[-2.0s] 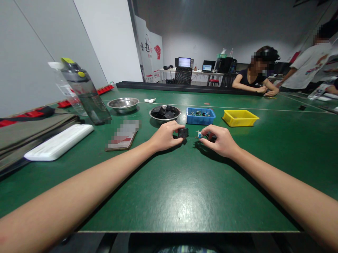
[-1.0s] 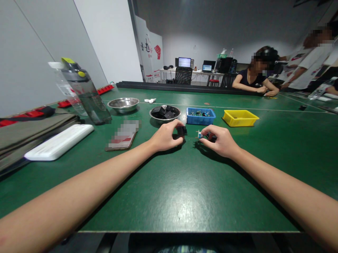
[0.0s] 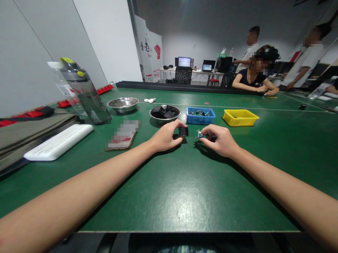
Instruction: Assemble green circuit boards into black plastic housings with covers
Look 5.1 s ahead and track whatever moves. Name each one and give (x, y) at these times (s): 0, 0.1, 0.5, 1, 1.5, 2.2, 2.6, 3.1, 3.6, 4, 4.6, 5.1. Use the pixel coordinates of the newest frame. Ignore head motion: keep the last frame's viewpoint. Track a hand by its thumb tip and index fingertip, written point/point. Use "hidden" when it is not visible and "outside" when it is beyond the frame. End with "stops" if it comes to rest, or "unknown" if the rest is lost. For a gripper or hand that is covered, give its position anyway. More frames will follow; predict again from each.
right hand: (200, 138)/(202, 137) (200, 139)/(202, 138) (200, 139)/(202, 138) (200, 139)/(202, 138) (200, 138)/(202, 137) (200, 139)/(202, 138) (201, 138)/(202, 137) (201, 138)/(202, 137) (201, 138)/(201, 137) (201, 138)/(202, 137) (198, 139)/(196, 138) (208, 128)/(206, 126)

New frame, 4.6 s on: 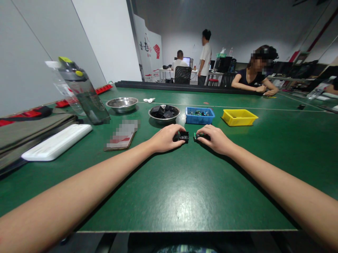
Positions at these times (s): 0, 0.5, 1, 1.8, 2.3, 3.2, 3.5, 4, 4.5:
black plastic cover: (207, 137) (207, 137) (211, 135) (214, 132) (211, 128) (192, 134) stops
left hand: (184, 142)/(186, 134) (183, 140)/(183, 133) (183, 139)/(183, 132) (183, 139)/(183, 132) (184, 138)/(184, 130) (196, 137)/(192, 135) (196, 138)/(193, 135) (194, 136)/(191, 133) (193, 136)/(191, 133)
right hand: (197, 138)/(196, 137) (207, 127)/(205, 126) (207, 141)/(205, 133) (207, 141)/(212, 130) (205, 130)/(205, 128) (199, 133)/(194, 128) (197, 135)/(195, 131) stops

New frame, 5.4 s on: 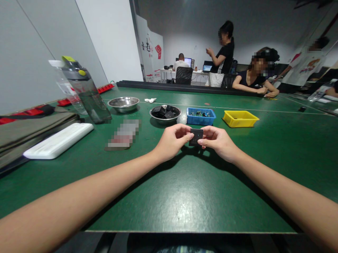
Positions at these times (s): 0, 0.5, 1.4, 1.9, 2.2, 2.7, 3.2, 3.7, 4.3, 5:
black plastic cover: (196, 137) (199, 133) (203, 131) (214, 134) (213, 135) (214, 134) (214, 135) (211, 140) stops
left hand: (195, 136)/(192, 133) (196, 140)/(194, 134) (189, 134)/(188, 129) (184, 142)/(183, 134) (184, 141)/(183, 135) (184, 141)/(183, 135) (184, 141)/(183, 134) (184, 141)/(184, 134) (183, 140)/(186, 132) (184, 138)/(186, 131)
right hand: (197, 143)/(197, 135) (198, 140)/(199, 130) (205, 130)/(206, 127) (214, 135)/(211, 134) (212, 138)/(211, 140) (212, 139)/(208, 134) (210, 139)/(207, 135) (202, 141)/(199, 131) (200, 143)/(197, 140) (200, 143)/(197, 135)

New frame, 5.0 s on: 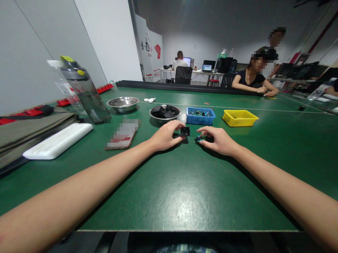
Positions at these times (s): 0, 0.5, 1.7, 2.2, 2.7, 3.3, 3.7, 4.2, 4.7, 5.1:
right hand: (200, 142)/(196, 134) (201, 142)/(200, 132) (199, 145)/(202, 144) (199, 142)/(202, 143) (202, 143)/(196, 138) (204, 142)/(203, 144) (204, 142)/(204, 144) (205, 141)/(204, 144) (204, 141)/(201, 142) (203, 139)/(199, 140)

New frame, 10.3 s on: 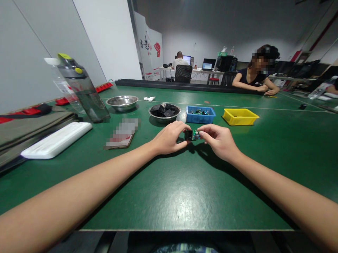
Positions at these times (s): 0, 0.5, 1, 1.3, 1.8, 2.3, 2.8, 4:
black plastic housing: (189, 136) (193, 137) stops
left hand: (188, 141)/(190, 133) (193, 143)/(195, 133) (194, 147)/(196, 136) (194, 146)/(196, 137) (193, 145)/(195, 135) (194, 146)/(195, 136) stops
right hand: (199, 134)/(196, 133) (197, 136)/(195, 133) (198, 141)/(194, 134) (198, 140)/(196, 132) (197, 141)/(199, 134) (198, 140)/(199, 134) (198, 141)/(200, 135) (200, 142)/(201, 136)

